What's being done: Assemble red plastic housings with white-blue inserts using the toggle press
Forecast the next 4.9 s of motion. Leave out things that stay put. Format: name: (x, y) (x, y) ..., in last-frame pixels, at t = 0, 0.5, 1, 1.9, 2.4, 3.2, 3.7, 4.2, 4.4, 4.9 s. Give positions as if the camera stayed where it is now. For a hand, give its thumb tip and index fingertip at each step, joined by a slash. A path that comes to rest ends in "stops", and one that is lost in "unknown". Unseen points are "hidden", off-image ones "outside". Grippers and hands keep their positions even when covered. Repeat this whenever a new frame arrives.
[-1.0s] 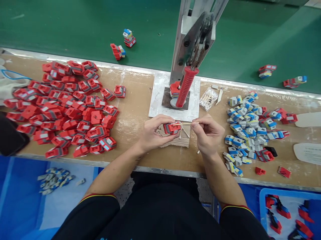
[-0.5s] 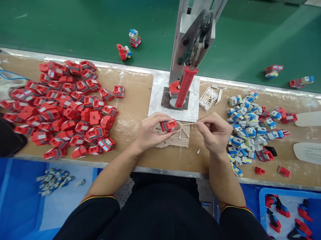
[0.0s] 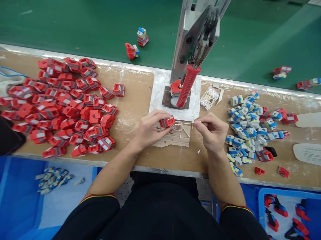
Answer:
red plastic housing: (167, 122) (168, 123) (168, 124) (163, 119) (166, 120) (166, 120) (168, 124) (182, 146) (180, 143) (138, 109)
thin cotton swab: (187, 121) (181, 124) (185, 123) hidden hidden hidden hidden hidden hidden hidden
white-blue plastic insert: hidden hidden hidden (247, 125) (230, 124) (176, 128) (175, 136) (184, 157) (181, 153) (136, 122)
left hand: (173, 126)/(172, 119) (174, 127)/(174, 120) (174, 127)/(173, 121) (169, 124)/(166, 114) (173, 130)/(171, 115) (168, 127)/(174, 121) (177, 146)/(175, 128) (181, 159)/(182, 141) (178, 156)/(179, 140) (142, 108)/(144, 101)
right hand: (192, 121)/(191, 124) (185, 123)/(184, 126) (190, 120)/(189, 124) (238, 124)/(240, 116) (229, 131)/(229, 117) (172, 132)/(177, 127) (184, 143)/(181, 133) (203, 137)/(170, 138) (200, 130)/(170, 136) (222, 124)/(194, 111)

